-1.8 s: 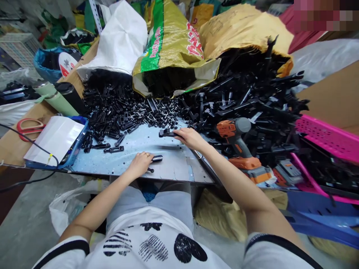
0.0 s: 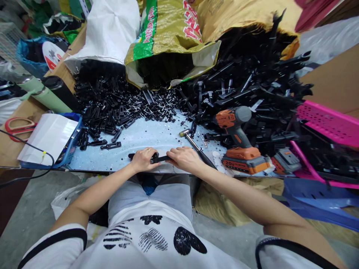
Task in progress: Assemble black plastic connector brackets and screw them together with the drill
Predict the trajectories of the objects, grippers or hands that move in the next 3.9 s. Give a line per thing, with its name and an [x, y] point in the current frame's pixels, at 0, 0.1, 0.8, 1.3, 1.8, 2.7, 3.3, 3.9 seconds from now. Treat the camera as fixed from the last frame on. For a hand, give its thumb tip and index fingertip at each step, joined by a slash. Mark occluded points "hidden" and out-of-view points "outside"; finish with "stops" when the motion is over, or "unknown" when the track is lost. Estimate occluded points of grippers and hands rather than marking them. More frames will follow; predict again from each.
black plastic bracket assembly: [154, 158] [155, 157] [149, 154] [149, 154] [149, 154] [160, 152] [161, 153] [173, 194]
small metal screw: hidden hidden hidden [160, 141] [164, 148] hidden hidden hidden
left hand: [161, 165]/[158, 155] [163, 163]/[160, 152] [144, 137]/[145, 137] [136, 145]/[137, 148] [138, 146]/[139, 148] [161, 158]/[159, 147] [161, 157]/[157, 149] [149, 191]/[167, 175]
right hand: [167, 160]/[171, 156] [168, 159]/[171, 156] [178, 126]/[180, 129] [161, 140]/[165, 138] [165, 147]/[167, 147] [165, 158]/[162, 149] [166, 158]/[168, 150] [156, 167]/[149, 158]

